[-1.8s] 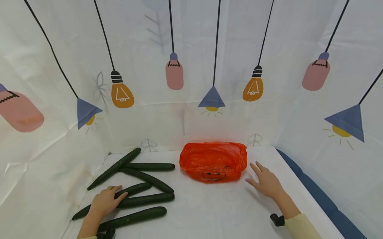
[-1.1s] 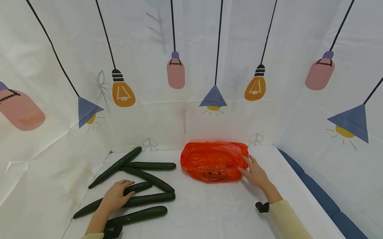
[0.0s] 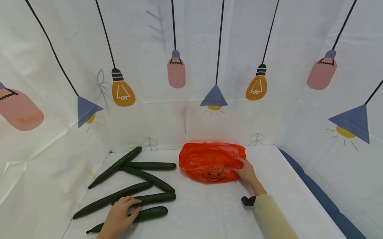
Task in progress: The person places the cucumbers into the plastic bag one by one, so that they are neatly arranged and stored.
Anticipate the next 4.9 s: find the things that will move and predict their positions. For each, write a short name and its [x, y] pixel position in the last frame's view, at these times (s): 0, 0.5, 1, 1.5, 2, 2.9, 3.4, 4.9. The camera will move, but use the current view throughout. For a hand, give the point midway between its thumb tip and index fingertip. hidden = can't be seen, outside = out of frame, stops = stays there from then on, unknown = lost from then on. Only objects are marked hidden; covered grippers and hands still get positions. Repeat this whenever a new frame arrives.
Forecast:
dark green cucumber: [131, 218] [130, 218] [131, 217] [134, 213] [135, 210] [146, 195] [156, 188] [182, 164]
left hand: [140, 208] [143, 218] [146, 220] [150, 213] [150, 210] [162, 196] [171, 190] [194, 168]

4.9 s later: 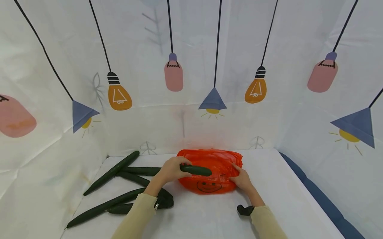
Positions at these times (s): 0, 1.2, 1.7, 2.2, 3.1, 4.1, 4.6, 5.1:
dark green cucumber: [180, 169] [207, 158] [210, 156] [211, 159] [207, 161] stops
left hand: [192, 173] [219, 162] [222, 160] [222, 162] [217, 164] [217, 165] [218, 158] [207, 157]

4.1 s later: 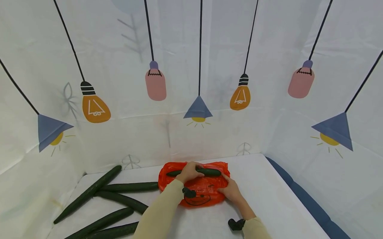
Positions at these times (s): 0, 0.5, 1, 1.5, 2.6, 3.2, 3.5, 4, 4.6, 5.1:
dark green cucumber: [120, 230] [120, 230] [120, 230] [120, 230] [120, 230] [120, 231] [121, 233] [121, 234] [127, 227] [138, 217]
left hand: [205, 174] [206, 167] [195, 167] [172, 184] [140, 219] [138, 228] [137, 234] [137, 235] [143, 228] [154, 217]

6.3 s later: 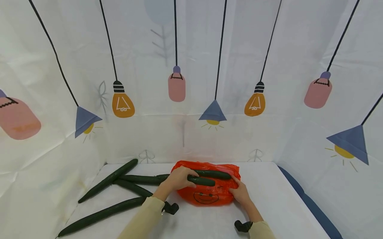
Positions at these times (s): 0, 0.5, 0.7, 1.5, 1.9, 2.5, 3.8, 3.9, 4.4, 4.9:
dark green cucumber: [186, 179] [194, 175] [197, 174] [207, 175] [206, 174] stops
left hand: [198, 185] [206, 181] [209, 181] [218, 180] [217, 178] [217, 179] [216, 181] [216, 181] [215, 180] [212, 177]

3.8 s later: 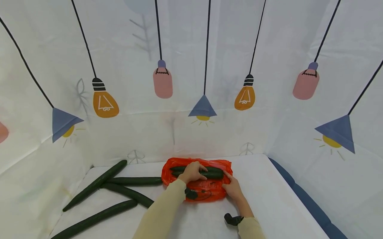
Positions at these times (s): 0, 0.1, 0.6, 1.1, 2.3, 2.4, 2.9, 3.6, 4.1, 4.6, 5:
left hand: [209, 178] [209, 178] [207, 177] [204, 174] [174, 183] [172, 184] [144, 194] [102, 214] [100, 217] stops

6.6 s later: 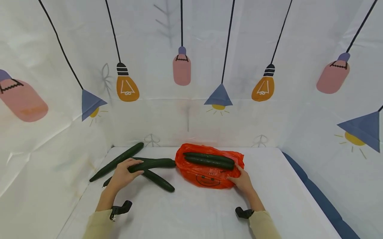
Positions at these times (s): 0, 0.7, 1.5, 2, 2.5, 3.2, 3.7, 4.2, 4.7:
long dark green cucumber: [133, 169] [158, 159] [181, 158] [192, 159] [205, 159] [212, 162] [210, 164] stops
left hand: [142, 169] [165, 161] [187, 162] [199, 162] [211, 162] [217, 165] [214, 167] stops

